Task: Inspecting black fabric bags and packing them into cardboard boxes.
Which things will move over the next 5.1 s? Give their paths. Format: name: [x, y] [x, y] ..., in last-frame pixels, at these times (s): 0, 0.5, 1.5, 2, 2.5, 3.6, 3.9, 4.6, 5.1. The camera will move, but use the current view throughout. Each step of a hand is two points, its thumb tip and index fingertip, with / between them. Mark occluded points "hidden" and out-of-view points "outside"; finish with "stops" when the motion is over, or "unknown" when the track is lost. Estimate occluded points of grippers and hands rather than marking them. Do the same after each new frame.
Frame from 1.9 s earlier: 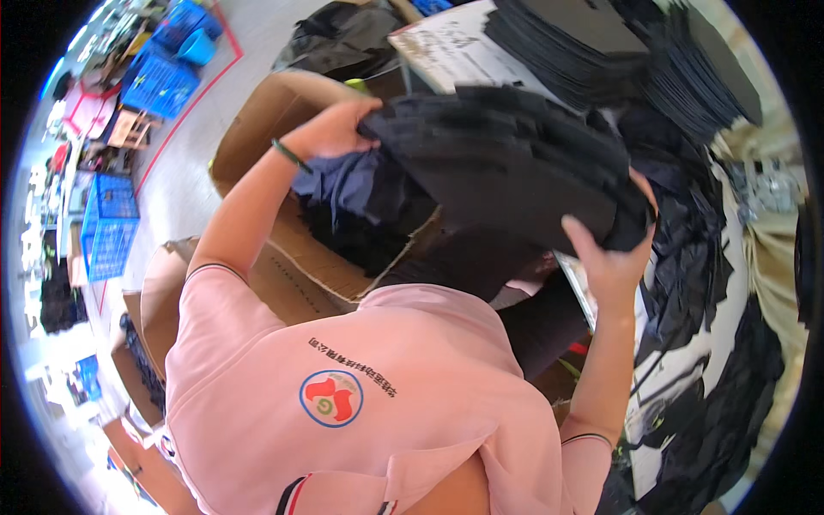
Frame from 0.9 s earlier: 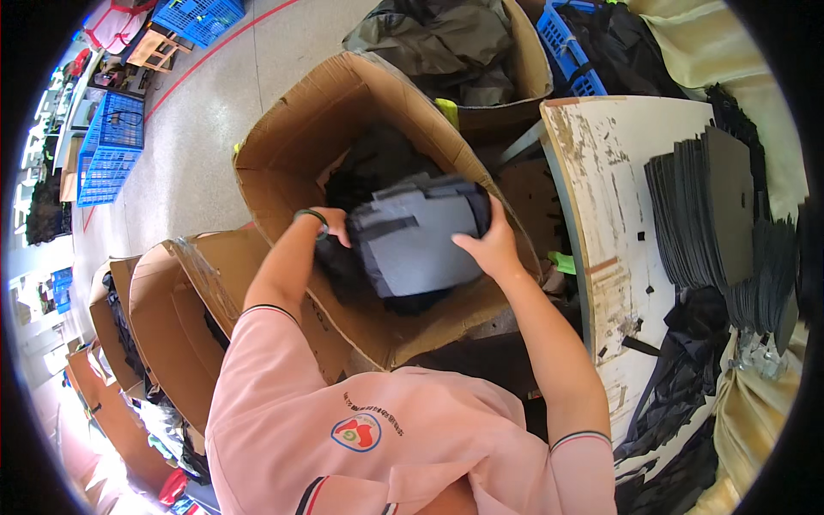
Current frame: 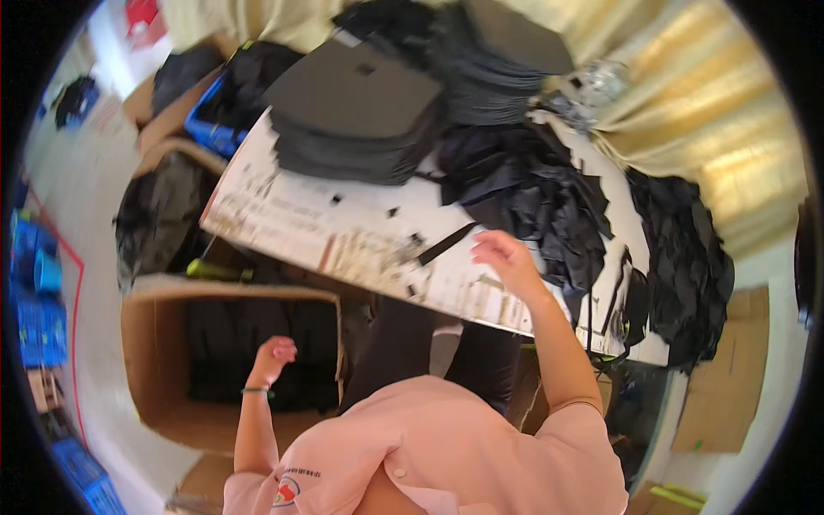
long black fabric piece with strap: hidden [568, 150] [487, 267] [491, 287] [505, 281] [457, 296] [446, 287] [441, 310] [441, 310]
dark grey slotted panel: [354, 93] [354, 93] [354, 93] [354, 93] [354, 93] [354, 93] [354, 93] [359, 88] [399, 85]
left hand: [291, 351]/[292, 344] [456, 289]/[461, 276] [494, 298]/[505, 293] [524, 332]/[551, 312] [547, 307]/[552, 296] [376, 245]/[363, 221] [331, 224]/[324, 206] [389, 139]/[381, 104] [383, 106]/[384, 87]
right hand: [480, 256]/[476, 241] [570, 175]/[577, 172] [511, 310]/[527, 286] [554, 360]/[560, 348] [561, 325]/[583, 299] [528, 312]/[541, 283] [495, 343]/[504, 297] [492, 264]/[487, 255] [497, 246]/[499, 244]

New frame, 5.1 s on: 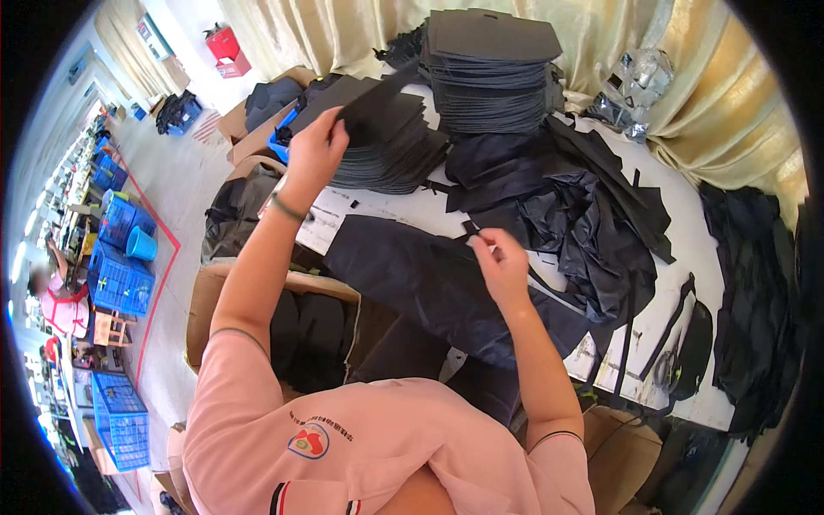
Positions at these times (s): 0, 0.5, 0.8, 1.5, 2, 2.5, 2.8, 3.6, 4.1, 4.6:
dark grey slotted panel: [373, 106] [489, 240] [484, 296] [525, 320] [529, 331] [536, 330] [539, 329] [490, 367] stops
long black fabric piece with strap: hidden hidden hidden hidden hidden hidden hidden [577, 225] [524, 268] [558, 313]
left hand: [341, 124]/[343, 110] [412, 266]/[432, 250] [476, 268]/[476, 251] [296, 188]/[296, 189] [511, 290]/[520, 272] [509, 307]/[537, 300] [510, 307]/[538, 297] [493, 357]/[528, 321] [500, 338]/[523, 303] [552, 301]/[556, 231]
right hand: [476, 241]/[480, 240] [500, 243]/[503, 244] [491, 258]/[484, 254] [541, 303]/[542, 278] [534, 321]/[541, 283] [534, 319]/[542, 283] [537, 313]/[544, 283] [584, 225]/[606, 210] [513, 270]/[518, 260] [601, 253]/[604, 232]

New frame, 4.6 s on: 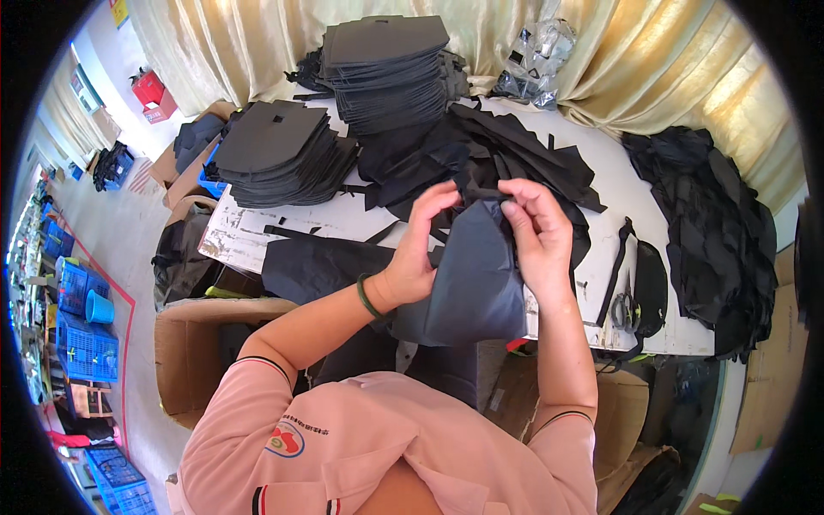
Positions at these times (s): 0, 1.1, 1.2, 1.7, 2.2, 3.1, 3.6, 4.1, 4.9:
long black fabric piece with strap: [474, 270] [408, 228] [392, 255] [374, 305] [377, 283] [356, 284] stops
dark grey slotted panel: [270, 136] [270, 136] [270, 136] [270, 136] [270, 136] [270, 136] [270, 136] [256, 136] [372, 250]
left hand: [471, 264]/[456, 197] [337, 184]/[346, 171] [299, 201]/[308, 189] [275, 267]/[260, 257] [291, 246]/[277, 237] [284, 221]/[283, 213] [344, 207]/[338, 196] [286, 145]/[281, 139] [341, 275]/[356, 256]
right hand: [506, 208]/[503, 187] [491, 315]/[478, 293] [477, 356]/[461, 339] [496, 300]/[485, 289] [444, 324]/[442, 282] [381, 279]/[379, 248] [348, 233]/[343, 209] [368, 230]/[368, 233] [404, 224]/[403, 222]

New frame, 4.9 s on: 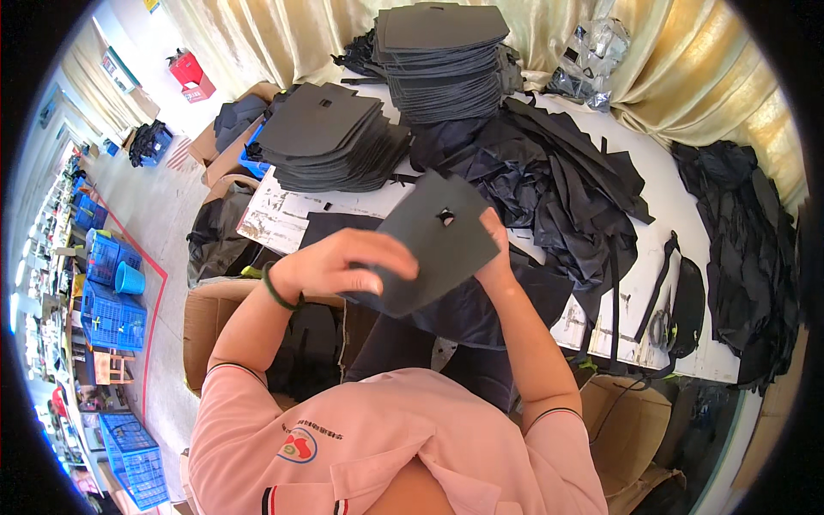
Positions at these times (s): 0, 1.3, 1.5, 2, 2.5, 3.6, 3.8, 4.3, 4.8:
dark grey slotted panel: [425, 245] [492, 298] [491, 299] stops
long black fabric piece with strap: hidden hidden hidden hidden [569, 214] [488, 163] [473, 142] [386, 176] [393, 202]
left hand: [392, 270]/[410, 251] [472, 262]/[484, 242] [479, 279]/[496, 265] [479, 283]/[500, 273] [463, 339]/[497, 301] [424, 111]/[431, 101] [380, 86]/[391, 75] [282, 109]/[289, 103] [353, 216]/[352, 155]
right hand: [458, 220]/[458, 217] [513, 290]/[517, 253] [508, 291]/[514, 254] [508, 292]/[515, 260] [570, 224]/[583, 210] [559, 152]/[572, 145] [574, 161]/[576, 155] [484, 221]/[497, 180] [422, 209]/[433, 201]

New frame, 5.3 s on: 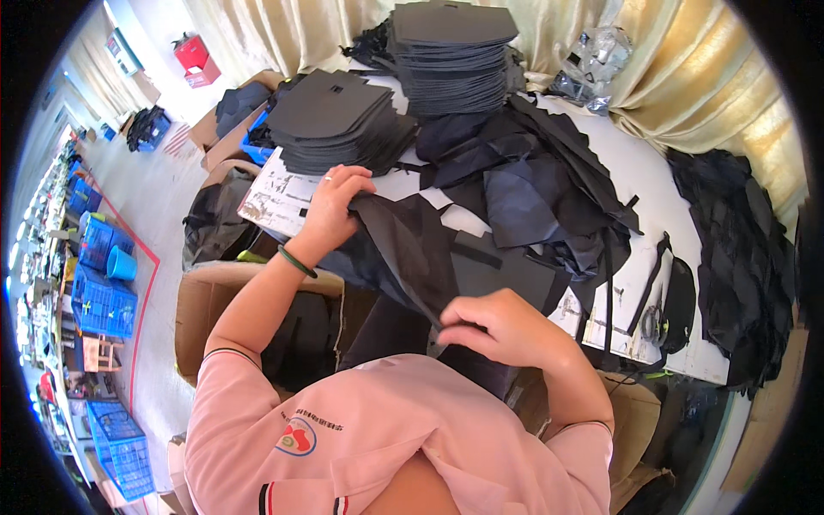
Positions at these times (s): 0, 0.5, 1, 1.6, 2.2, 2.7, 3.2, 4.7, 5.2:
long black fabric piece with strap: [406, 251] [409, 288] [432, 273] [428, 267] [410, 259] [411, 256] [470, 251] [403, 235] [434, 240]
dark grey slotted panel: [327, 104] [327, 104] [327, 104] [327, 104] [327, 104] [328, 102] [326, 106] [446, 249] [461, 263]
left hand: [359, 209]/[370, 192] [287, 229]/[290, 215] [351, 215]/[345, 202] [319, 187]/[324, 183] [397, 149]/[391, 108] [342, 138]/[339, 123] [323, 136]/[334, 120] [441, 245]/[448, 220] [415, 206]/[412, 204]
right hand: [446, 336]/[454, 327] [529, 363]/[538, 353] [536, 283]/[544, 278] [483, 315]/[487, 273] [443, 213]/[439, 200] [439, 223]/[436, 223] [424, 249]/[425, 250] [464, 235]/[459, 233] [495, 254]/[497, 230]

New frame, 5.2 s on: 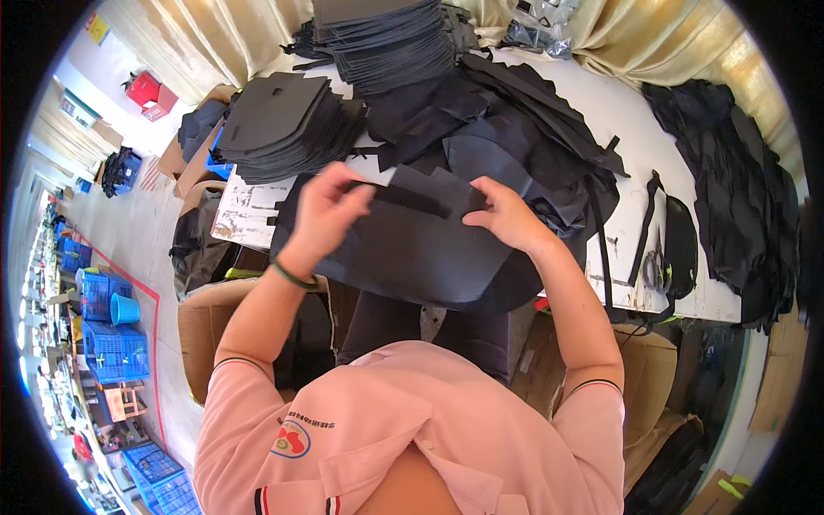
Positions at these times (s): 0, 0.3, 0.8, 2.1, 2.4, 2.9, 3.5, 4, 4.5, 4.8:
dark grey slotted panel: [431, 241] [467, 257] [462, 257] [474, 259] [474, 259] [474, 259] [474, 259] hidden hidden hidden
long black fabric piece with strap: [487, 161] [487, 161] [487, 161] [482, 167] [473, 98] [327, 36] [457, 185] [401, 251] [404, 245] [396, 246]
left hand: [367, 192]/[363, 191] [224, 196]/[225, 195] [451, 227]/[460, 207] [448, 320]/[484, 279] [479, 234]/[455, 167] [445, 96]/[432, 62] [287, 208]/[283, 203] [288, 216]/[271, 212] [294, 205]/[286, 200] [284, 187]/[284, 182]
right hand: [467, 224]/[465, 198] [491, 236]/[494, 210] [483, 239]/[483, 202] [511, 173]/[520, 166] [450, 84]/[445, 63] [313, 52]/outside [676, 170]/[667, 167] [549, 239]/[546, 242] [458, 291]/[456, 243] [457, 278]/[456, 227]

